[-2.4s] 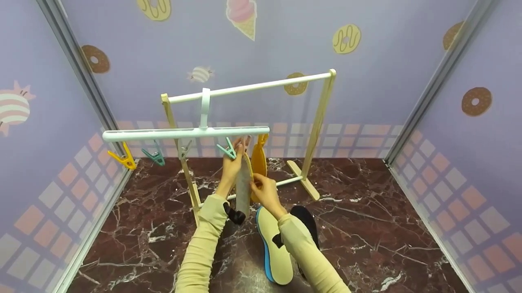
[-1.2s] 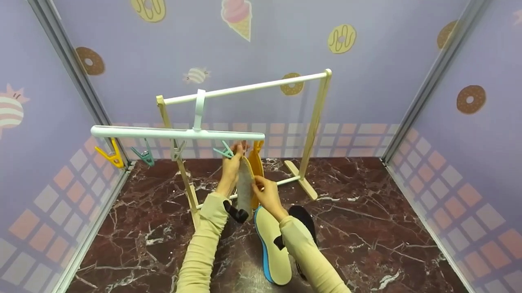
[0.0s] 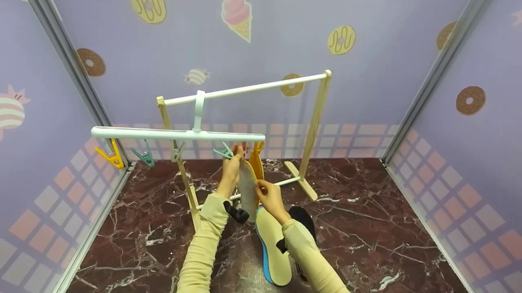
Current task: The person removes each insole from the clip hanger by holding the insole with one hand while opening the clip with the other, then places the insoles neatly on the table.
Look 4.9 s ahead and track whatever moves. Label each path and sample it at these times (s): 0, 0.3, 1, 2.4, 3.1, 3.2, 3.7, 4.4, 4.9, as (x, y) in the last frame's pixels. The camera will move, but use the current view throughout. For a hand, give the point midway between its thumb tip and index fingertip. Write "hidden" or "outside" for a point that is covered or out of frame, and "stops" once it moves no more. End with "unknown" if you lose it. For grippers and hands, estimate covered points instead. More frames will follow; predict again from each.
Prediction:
gray fleece insole with yellow edge: (247, 191) (249, 192) (255, 194) (289, 198) (308, 199) (312, 200) (321, 208) (327, 220) (331, 229)
right hand: (253, 182) (254, 184) (261, 184) (289, 180) (311, 178) (314, 178) (322, 186) (331, 201) (333, 210)

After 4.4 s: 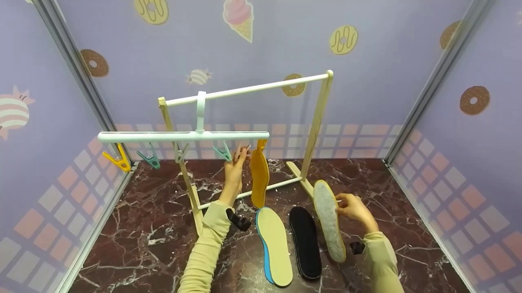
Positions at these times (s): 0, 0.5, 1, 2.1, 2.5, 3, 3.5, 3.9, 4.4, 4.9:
gray fleece insole with yellow edge: (329, 221) (332, 230) (332, 236) (330, 241) (330, 241) (327, 238) stops
right hand: (332, 202) (334, 210) (333, 213) (337, 220) (340, 222) (340, 221) (336, 219) (332, 213) (322, 206) (308, 192)

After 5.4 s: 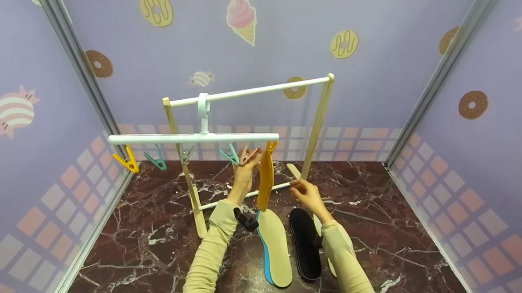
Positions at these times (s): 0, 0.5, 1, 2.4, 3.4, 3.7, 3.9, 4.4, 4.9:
orange insole: (266, 180) (266, 180) (267, 180) (264, 189) (263, 192) stops
right hand: (288, 184) (278, 174) (268, 173) (268, 175) (267, 178) stops

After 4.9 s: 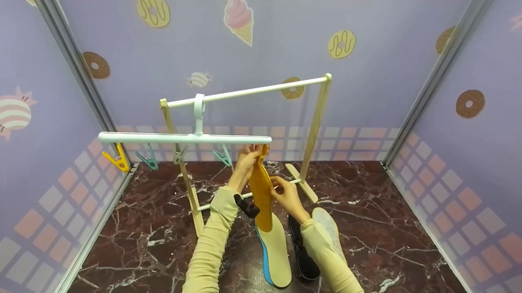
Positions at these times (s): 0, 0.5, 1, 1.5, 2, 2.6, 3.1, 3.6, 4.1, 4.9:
orange insole: (262, 195) (264, 198) (266, 198) (272, 199) (281, 201) (292, 202) (303, 206) (312, 209) (324, 218) (333, 233)
left hand: (260, 144) (260, 143) (261, 141) (261, 139) (258, 141) (255, 151) (252, 162) (254, 177) (258, 191) (256, 205)
right hand: (267, 181) (270, 183) (273, 183) (278, 184) (287, 184) (298, 185) (309, 186) (319, 186) (328, 192) (334, 206)

